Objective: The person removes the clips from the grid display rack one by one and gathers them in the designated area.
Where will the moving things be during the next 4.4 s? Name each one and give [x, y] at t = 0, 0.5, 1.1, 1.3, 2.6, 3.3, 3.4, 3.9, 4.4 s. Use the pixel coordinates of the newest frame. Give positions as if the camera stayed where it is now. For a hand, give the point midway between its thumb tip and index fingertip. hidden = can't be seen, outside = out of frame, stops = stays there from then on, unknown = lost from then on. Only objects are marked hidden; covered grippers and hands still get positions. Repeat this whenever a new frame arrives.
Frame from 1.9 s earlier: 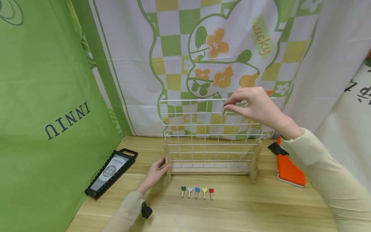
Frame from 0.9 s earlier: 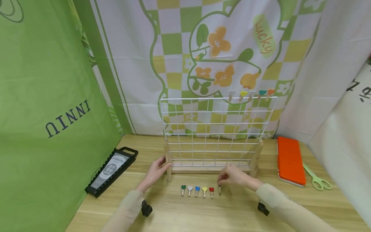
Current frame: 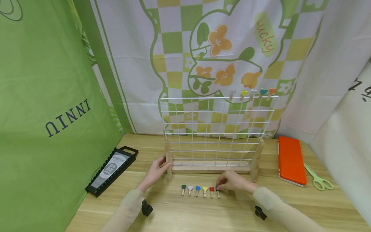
white heart clip: [232, 94] [232, 94] [232, 94] [231, 95] [228, 134] [226, 188] [225, 191] stops
right hand: [218, 187] [221, 162] [237, 89] [235, 92] [232, 131] [226, 183] [225, 185] [224, 186] [226, 177]

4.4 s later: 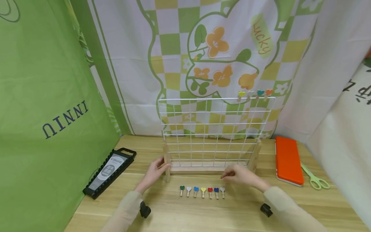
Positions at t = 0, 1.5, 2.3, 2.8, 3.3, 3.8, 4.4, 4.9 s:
yellow heart clip: [241, 95] [240, 96] [238, 98] [231, 141] [229, 186] [229, 192] stops
right hand: [224, 177] [244, 95] [242, 98] [235, 140] [230, 180] [229, 187] [228, 186] [234, 148]

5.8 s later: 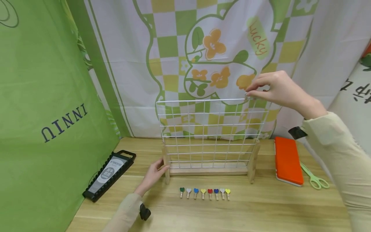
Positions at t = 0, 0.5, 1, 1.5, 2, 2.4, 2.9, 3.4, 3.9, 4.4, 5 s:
white heart clip: [247, 96] [246, 95] [239, 125] [232, 172] [234, 193] stops
right hand: [249, 95] [250, 93] [243, 124] [233, 169] [234, 187] [233, 189] [234, 184] [245, 139] [263, 92] [258, 94] [260, 91]

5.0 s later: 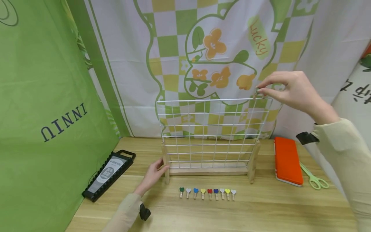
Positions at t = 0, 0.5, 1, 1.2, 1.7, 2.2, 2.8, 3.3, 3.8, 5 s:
teal heart clip: [256, 93] [249, 135] [241, 185] [241, 194] stops
orange heart clip: [264, 96] [264, 96] [264, 96] [264, 96] [264, 96] [264, 96] [264, 96] [264, 96] [264, 96] [261, 113]
right hand: [261, 91] [254, 135] [242, 179] [241, 187] [239, 190] [238, 189] [257, 138] [272, 94] [267, 93] [264, 113]

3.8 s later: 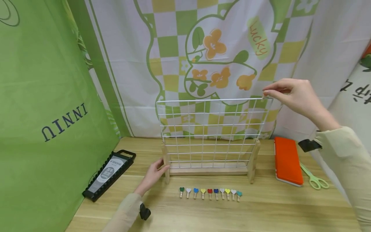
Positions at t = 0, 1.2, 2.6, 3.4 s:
orange heart clip: [264, 96] [261, 113] [246, 197] [246, 197]
right hand: [267, 93] [264, 113] [245, 191] [244, 191]

